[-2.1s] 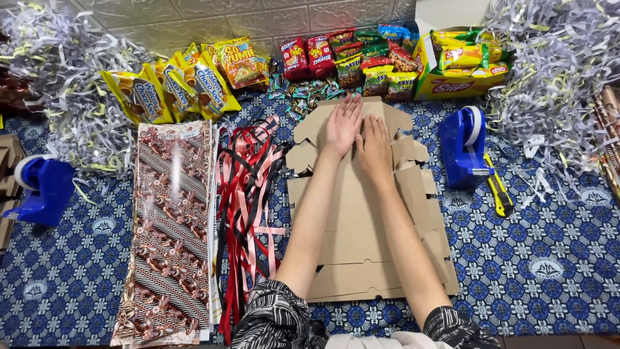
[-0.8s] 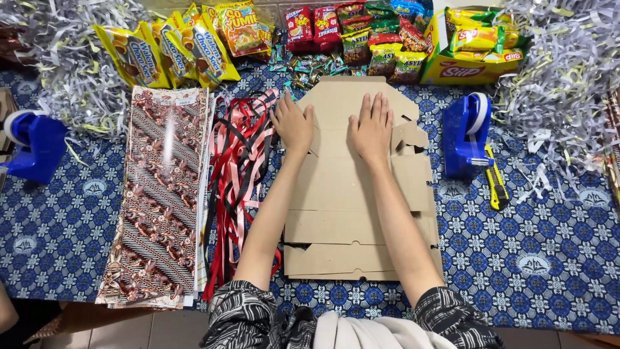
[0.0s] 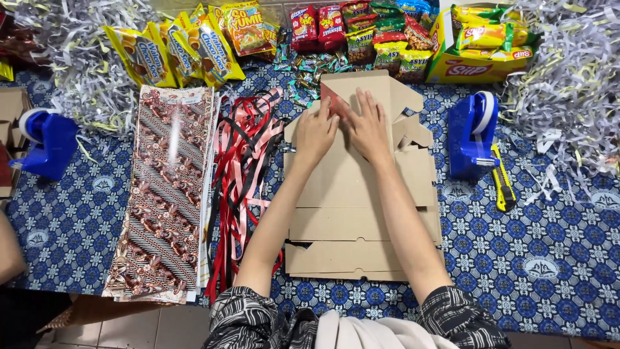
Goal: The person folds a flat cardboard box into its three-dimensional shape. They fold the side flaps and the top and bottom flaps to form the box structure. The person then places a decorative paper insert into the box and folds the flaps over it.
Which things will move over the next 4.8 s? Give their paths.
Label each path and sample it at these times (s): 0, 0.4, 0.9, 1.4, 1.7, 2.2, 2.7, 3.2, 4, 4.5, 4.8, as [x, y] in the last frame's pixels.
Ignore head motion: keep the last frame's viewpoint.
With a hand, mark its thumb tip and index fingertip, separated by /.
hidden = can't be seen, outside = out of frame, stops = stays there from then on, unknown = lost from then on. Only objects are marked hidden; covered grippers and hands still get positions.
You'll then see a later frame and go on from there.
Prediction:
left hand: [337, 118]/[330, 98] [312, 119]/[306, 123] [331, 122]/[328, 123] [305, 148]/[295, 152] [302, 155]/[293, 156] [307, 157]/[298, 157] [302, 157]/[294, 154] [304, 151]/[297, 151] [326, 190]/[323, 187] [302, 209]/[307, 221] [343, 223]/[335, 204]
right hand: [341, 119]/[337, 98] [340, 122]/[333, 108] [333, 125]/[334, 108] [331, 131]/[335, 108] [331, 131]/[335, 108] unknown

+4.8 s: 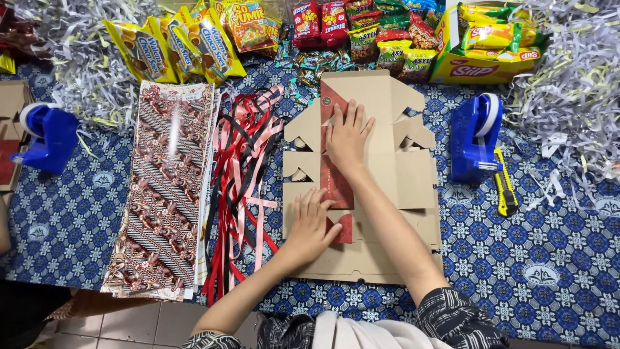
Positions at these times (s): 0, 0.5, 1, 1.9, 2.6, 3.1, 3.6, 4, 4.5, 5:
flat brown cardboard box blank with red printed outside: [358, 156] [358, 153] [357, 155] [357, 154] [357, 153] [354, 156] [360, 164] [357, 167] [346, 149] [323, 129]
left hand: [341, 224]/[333, 205] [348, 214]/[336, 185] [343, 207]/[335, 177] [346, 200]/[338, 170] [344, 200]/[337, 169] [344, 201]/[335, 168] [336, 192]/[318, 161] [328, 193]/[318, 161] [305, 181]/[282, 158] [321, 190]/[275, 164]
right hand: [330, 127]/[337, 106] [326, 129]/[335, 107] [313, 121]/[325, 96] [309, 112]/[319, 98] [307, 112]/[317, 88] [346, 124]/[346, 101] [348, 175]/[357, 147] [332, 197]/[361, 162] [321, 202]/[316, 180] [356, 188]/[340, 176]

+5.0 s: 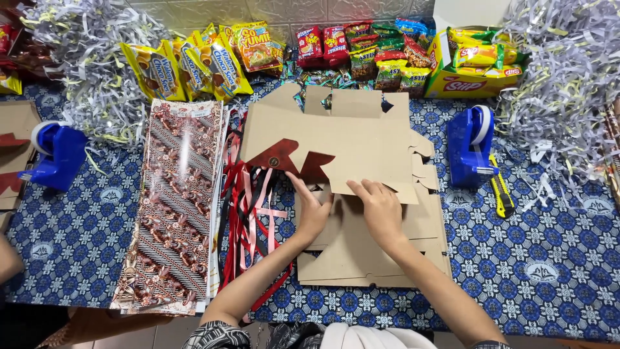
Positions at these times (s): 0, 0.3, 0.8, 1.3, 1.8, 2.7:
left hand: [332, 198]/[288, 174] [333, 198]/[310, 169] [339, 205]/[342, 176] [349, 173]/[351, 171] [352, 163]/[351, 162] [346, 161]/[349, 162]
right hand: [366, 195]/[351, 184] [371, 204]/[359, 182] [413, 198]/[411, 171] [418, 193]/[414, 191] [391, 168]/[392, 167] [384, 159]/[392, 154]

